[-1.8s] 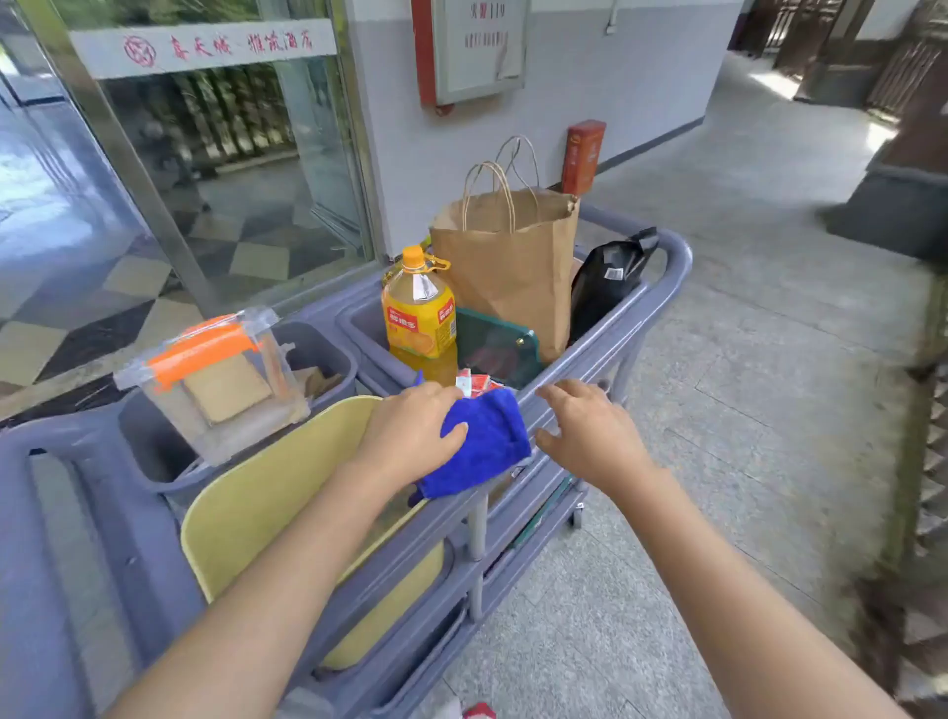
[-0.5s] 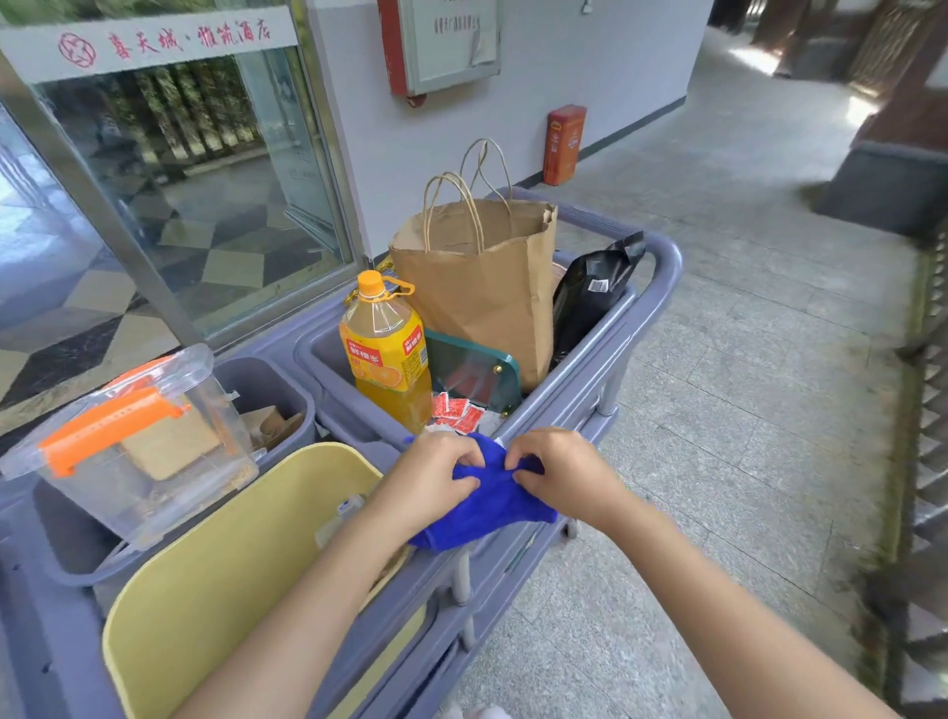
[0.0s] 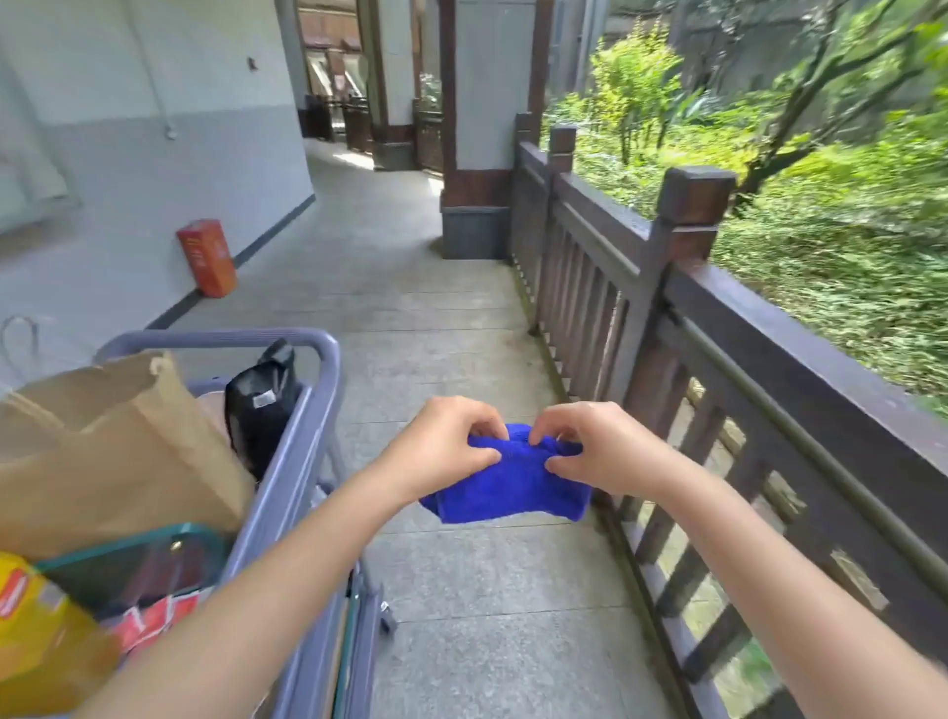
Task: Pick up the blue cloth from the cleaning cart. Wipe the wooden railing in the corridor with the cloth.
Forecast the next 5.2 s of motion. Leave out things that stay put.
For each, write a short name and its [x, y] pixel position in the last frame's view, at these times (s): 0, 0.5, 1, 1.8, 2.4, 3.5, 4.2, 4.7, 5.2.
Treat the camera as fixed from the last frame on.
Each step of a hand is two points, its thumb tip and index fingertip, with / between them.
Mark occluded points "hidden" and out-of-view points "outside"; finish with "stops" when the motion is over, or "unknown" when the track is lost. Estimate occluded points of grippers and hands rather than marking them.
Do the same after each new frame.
blue cloth: [508, 480] outside outside outside outside outside [944, 442] [833, 367] [789, 325]
left hand: [490, 452]/[506, 446] outside outside outside outside outside outside [875, 381]/[881, 366] [805, 331]/[826, 325]
right hand: [550, 462]/[531, 447] outside outside outside outside outside outside [920, 424]/outside [843, 361]/[885, 371]

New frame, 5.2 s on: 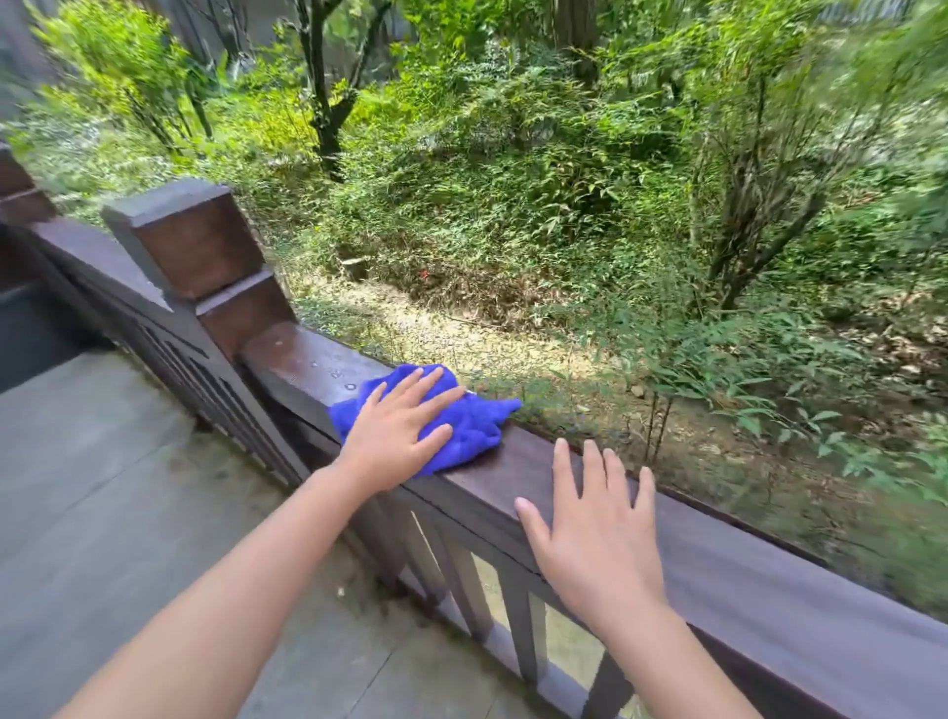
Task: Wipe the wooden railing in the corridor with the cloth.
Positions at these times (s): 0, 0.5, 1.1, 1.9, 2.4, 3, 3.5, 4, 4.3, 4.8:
blue cloth: [425, 420] [388, 402] [299, 351] [338, 401] [346, 405] [158, 486] outside [44, 331] [81, 276] [152, 261]
left hand: [448, 424]/[465, 385] [408, 411]/[417, 370] [320, 345]/[320, 318] [335, 422]/[331, 362] [343, 452]/[338, 406] [148, 484]/[156, 456] outside [36, 319]/[61, 307] [80, 265]/[100, 253] [145, 252]/[165, 245]
right hand: [526, 496]/[567, 441] [413, 446]/[460, 391] [338, 406]/[389, 358] [358, 400]/[346, 358] [365, 432]/[342, 408] [191, 450]/[170, 448] [2, 401]/outside [62, 311]/[62, 314] [98, 261]/[99, 262] [167, 254]/[169, 249]

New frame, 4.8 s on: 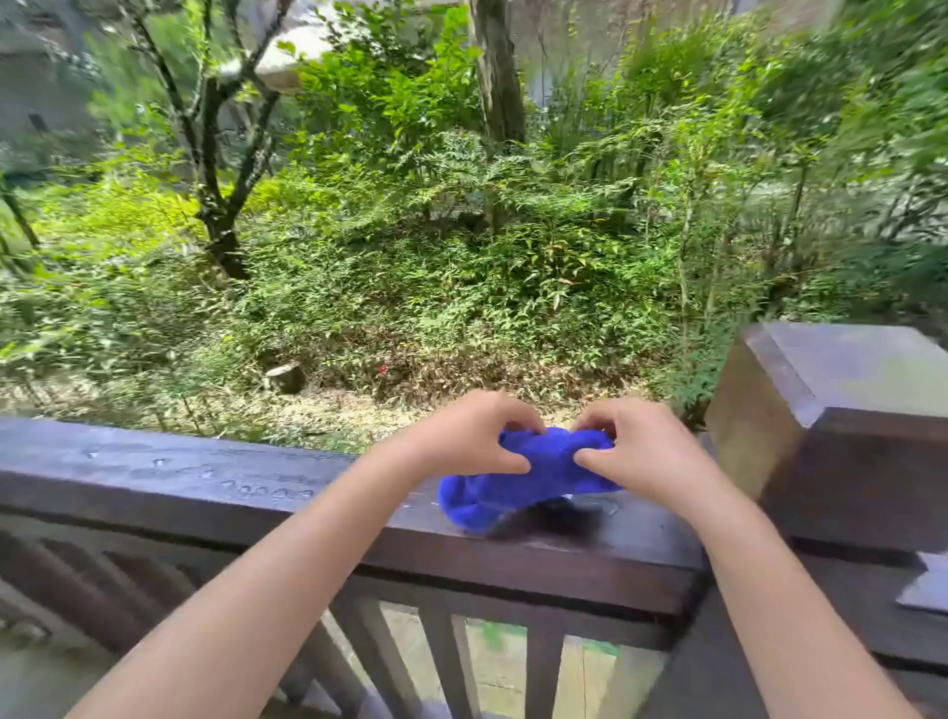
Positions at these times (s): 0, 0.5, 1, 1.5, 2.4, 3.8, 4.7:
blue cloth: [530, 470] [579, 508] [576, 506] [475, 501] [304, 476] [103, 457] outside
left hand: [523, 458]/[543, 434] [570, 470]/[581, 455] [575, 510]/[591, 468] [515, 505]/[508, 454] [336, 479]/[343, 447] [124, 457]/[145, 428] outside/[22, 400]
right hand: [584, 452]/[570, 442] [607, 491]/[607, 458] [605, 515]/[620, 472] [563, 500]/[575, 453] [405, 493]/[435, 446] [154, 461]/[200, 422] outside/[57, 411]

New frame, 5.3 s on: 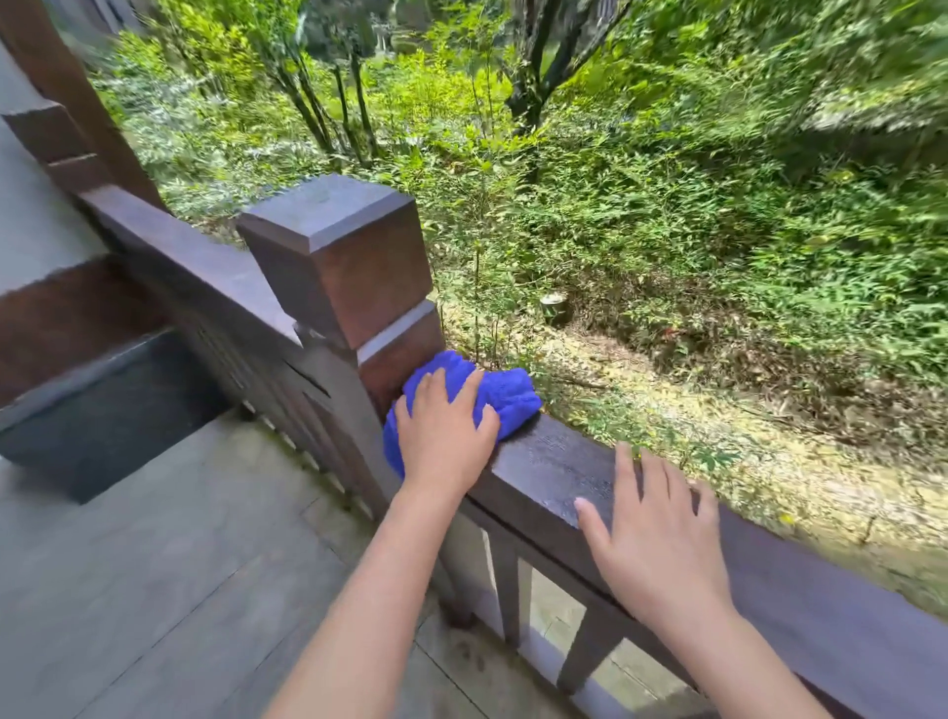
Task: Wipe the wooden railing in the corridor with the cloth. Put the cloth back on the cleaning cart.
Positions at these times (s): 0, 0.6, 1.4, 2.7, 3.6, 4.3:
blue cloth: [462, 408] [554, 456] [478, 496] hidden hidden hidden
left hand: [482, 403]/[474, 369] [575, 475]/[570, 403] [469, 520]/[489, 466] unknown
right hand: [580, 492]/[626, 436] [607, 484]/[604, 405] [506, 502]/[486, 467] unknown

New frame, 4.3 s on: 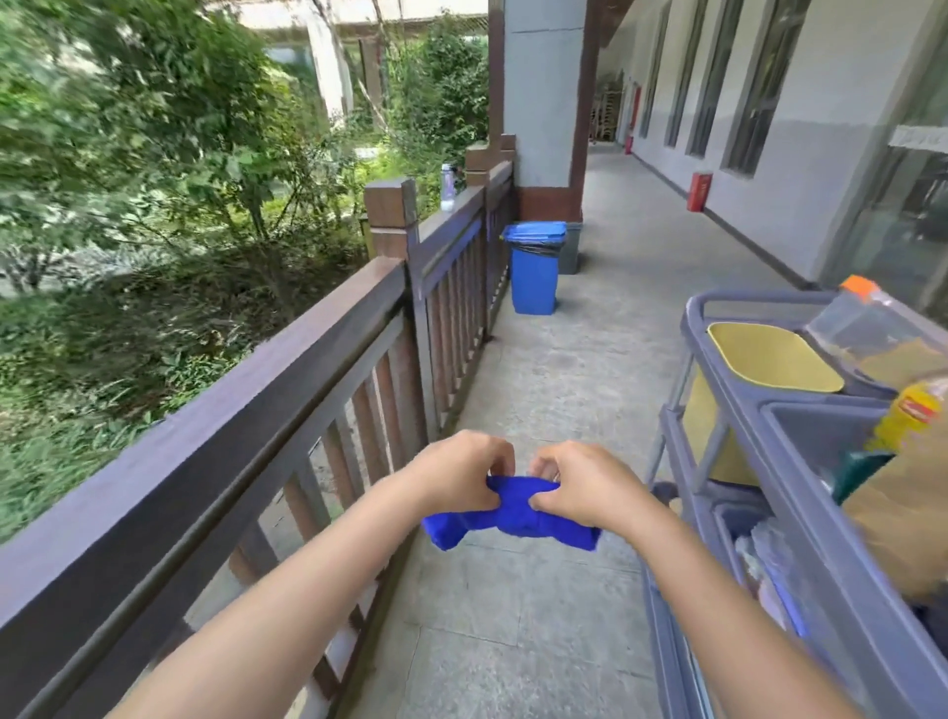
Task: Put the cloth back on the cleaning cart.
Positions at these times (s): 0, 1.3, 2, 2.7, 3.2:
blue cloth: [512, 511] [576, 282] [682, 274] [788, 347] [763, 386]
left hand: [488, 489]/[501, 480] [568, 272]/[576, 272] [686, 263]/[694, 266] [796, 336]/[803, 337] [766, 375]/[777, 380]
right hand: [537, 496]/[532, 482] [587, 280]/[586, 275] [688, 272]/[695, 272] [799, 349]/[810, 351] [770, 389]/[783, 394]

